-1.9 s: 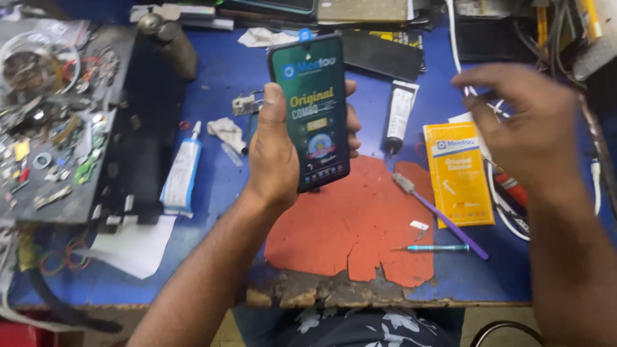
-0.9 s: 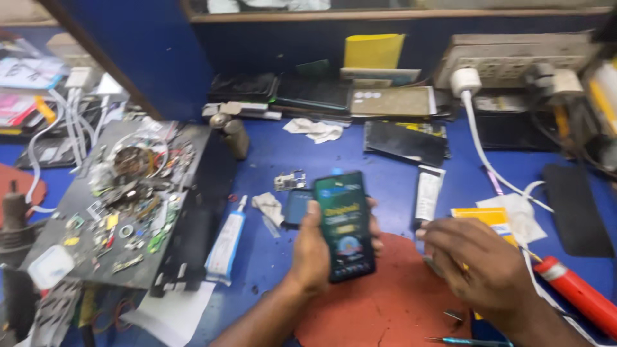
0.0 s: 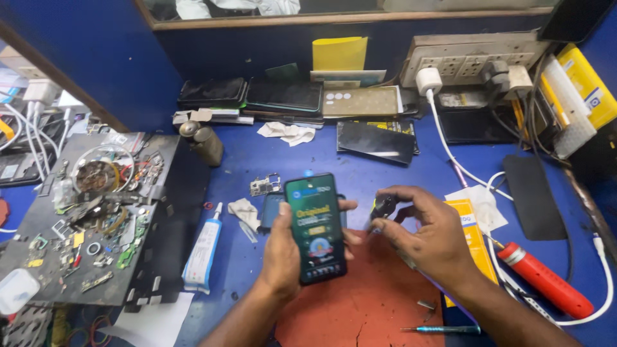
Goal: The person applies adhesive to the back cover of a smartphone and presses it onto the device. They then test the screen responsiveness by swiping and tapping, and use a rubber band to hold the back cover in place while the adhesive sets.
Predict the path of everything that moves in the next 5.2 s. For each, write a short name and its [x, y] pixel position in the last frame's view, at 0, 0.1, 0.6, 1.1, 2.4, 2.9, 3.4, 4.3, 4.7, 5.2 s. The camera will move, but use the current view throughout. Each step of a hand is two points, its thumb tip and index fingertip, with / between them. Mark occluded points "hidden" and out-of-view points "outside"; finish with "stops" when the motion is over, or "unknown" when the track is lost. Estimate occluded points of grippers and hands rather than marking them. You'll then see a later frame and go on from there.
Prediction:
smartphone with printed screen film: [316, 228] [320, 235] [287, 211] [293, 214] [317, 230] [319, 233] [319, 234] [322, 234] [319, 234] [312, 230]
black and white adhesive tube: [383, 206] [367, 217] [367, 195] [371, 209] [350, 217] [354, 219] [353, 220] [349, 222] [347, 222] [341, 218]
small black tube cap with pin: hidden hidden [321, 271] [321, 271] [383, 207] [384, 211] [384, 213] [377, 216] [374, 215] [371, 212]
left hand: [278, 201]/[338, 200] [284, 201]/[351, 205] [248, 189]/[307, 179] [255, 189]/[311, 182] [276, 201]/[341, 203] [278, 201]/[344, 204] [279, 202]/[344, 205] [294, 207]/[343, 209] [290, 207]/[341, 209] [280, 205]/[330, 203]
right hand: [380, 228]/[382, 196] [367, 230]/[374, 204] [368, 191]/[379, 175] [365, 203]/[383, 186] [402, 209]/[398, 198] [398, 212]/[396, 201] [396, 214]/[394, 202] [384, 221]/[389, 209] [386, 223]/[386, 212] [381, 221]/[384, 203]

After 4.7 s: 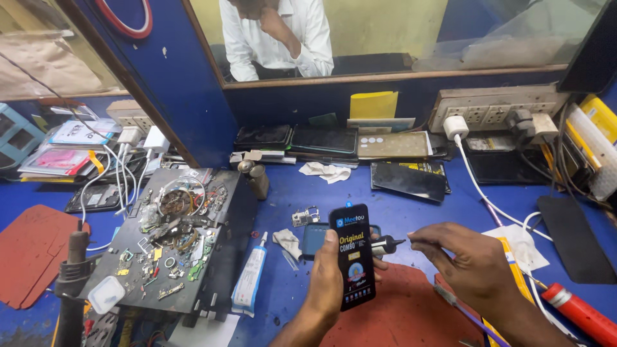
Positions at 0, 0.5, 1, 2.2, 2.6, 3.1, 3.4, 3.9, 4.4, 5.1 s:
smartphone with printed screen film: [353, 256] [347, 253] [343, 251] [325, 244] [333, 250] [339, 249] [341, 249] [370, 266] [363, 257] [368, 259]
black and white adhesive tube: [379, 247] [372, 243] [365, 244] [326, 237] stops
small black tube cap with pin: [406, 239] [403, 236] [395, 242] [389, 220] stops
left hand: [327, 230]/[373, 234] [319, 228]/[363, 228] [318, 224]/[362, 235] [286, 221]/[345, 217] [296, 225]/[356, 234] [301, 223]/[359, 229] [305, 225]/[361, 230] [339, 237]/[389, 247] [331, 232]/[383, 239] [337, 237]/[384, 243]
right hand: [417, 248]/[417, 237] [412, 245]/[414, 229] [415, 227]/[418, 202] [406, 281]/[396, 267] [413, 306]/[404, 289] [411, 299]/[404, 281] [414, 302]/[401, 279] [382, 301]/[368, 270] [396, 296]/[385, 265] [382, 311]/[370, 269]

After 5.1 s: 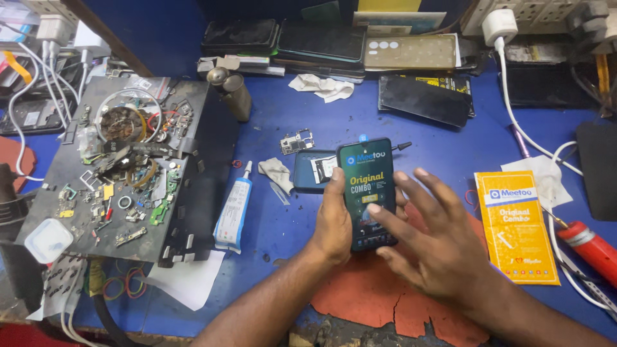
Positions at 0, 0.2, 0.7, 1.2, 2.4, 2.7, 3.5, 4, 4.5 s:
smartphone with printed screen film: [368, 194] [361, 193] [357, 188] [360, 191] [355, 186] [364, 194] [391, 216] [373, 201] [383, 205]
left hand: [334, 169]/[389, 177] [325, 164]/[387, 172] [319, 160]/[384, 168] [322, 163]/[385, 171] [315, 160]/[381, 167] [329, 164]/[393, 176] [359, 183]/[415, 200] [340, 173]/[399, 186] [350, 178]/[398, 179]
right hand: [381, 251]/[372, 208] [395, 246]/[390, 206] [388, 253]/[378, 217] [383, 256]/[369, 219] [409, 236]/[393, 209] [415, 225]/[408, 197] [408, 220]/[415, 166] [408, 232]/[405, 196] [399, 229]/[401, 179]

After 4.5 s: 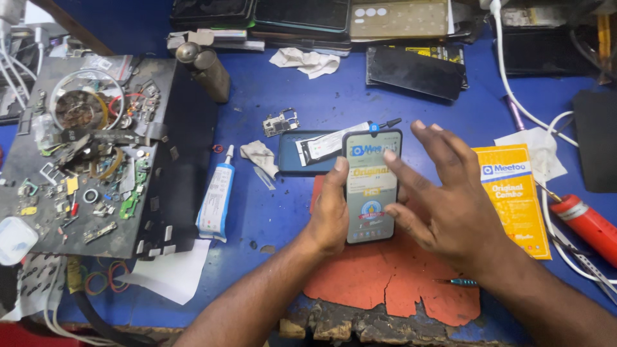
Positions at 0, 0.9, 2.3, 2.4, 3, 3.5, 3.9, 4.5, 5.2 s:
smartphone with printed screen film: [371, 186] [334, 163] [330, 162] [330, 162] [334, 165] [334, 165] [342, 170] [360, 182] [396, 218]
left hand: [335, 158]/[387, 157] [289, 142]/[359, 141] [283, 138]/[361, 140] [283, 139]/[360, 140] [287, 140]/[364, 143] [288, 142]/[361, 143] [300, 143]/[371, 150] [322, 152]/[383, 167] [373, 183]/[423, 214]
right hand: [388, 212]/[389, 158] [369, 250]/[344, 223] [387, 232]/[372, 206] [387, 233]/[371, 209] [390, 239]/[366, 219] [390, 238]/[368, 221] [388, 246]/[364, 223] [387, 232]/[372, 210] [430, 191]/[417, 179]

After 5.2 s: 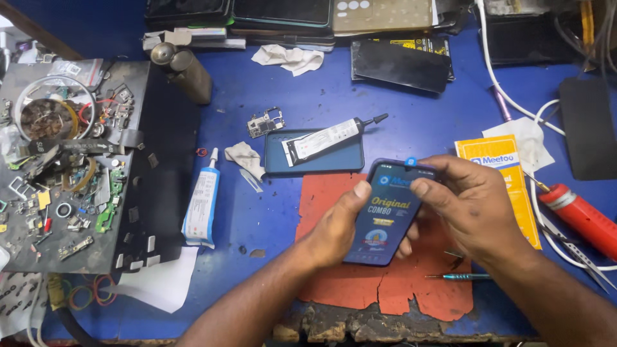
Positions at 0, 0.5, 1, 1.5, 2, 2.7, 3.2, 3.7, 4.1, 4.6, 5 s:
smartphone with printed screen film: [386, 213] [398, 216] [397, 218] [396, 220] [367, 200] [359, 203] [346, 187] [364, 175] [409, 185] [405, 211] [405, 217]
left hand: [360, 179]/[413, 208] [391, 203]/[399, 186] [390, 203]/[398, 188] [389, 204]/[396, 194] [348, 172]/[350, 180] [362, 178]/[373, 145] [340, 160]/[346, 128] [338, 162]/[333, 130] [362, 190]/[370, 172] [360, 205]/[390, 183] [375, 204]/[396, 182]
right hand: [419, 185]/[406, 173] [421, 209]/[418, 193] [420, 208]/[417, 191] [419, 210]/[415, 196] [385, 220]/[377, 203] [383, 224]/[374, 214] [376, 219]/[364, 189] [407, 195]/[401, 175] [445, 192]/[452, 173] [415, 236]/[416, 217] [409, 249]/[410, 227]

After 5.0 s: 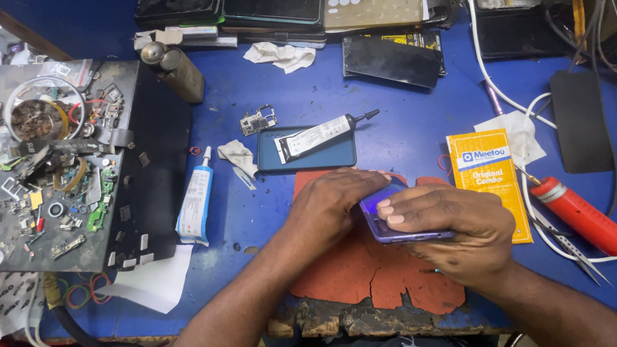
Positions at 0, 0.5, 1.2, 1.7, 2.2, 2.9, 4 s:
smartphone with printed screen film: [395, 212] [383, 184] [386, 187] [378, 187] [373, 182] [362, 174] [312, 162]
left hand: [367, 200]/[387, 177] [336, 179]/[346, 164] [340, 188]/[349, 172] [343, 193]/[355, 176] [344, 184]/[348, 145] [337, 166]/[333, 134] [256, 141]/[346, 135]
right hand: [400, 244]/[400, 222] [422, 201]/[444, 187] [433, 206]/[457, 195] [425, 199]/[420, 189] [409, 194]/[410, 171] [401, 191]/[398, 164] [368, 243]/[340, 229]

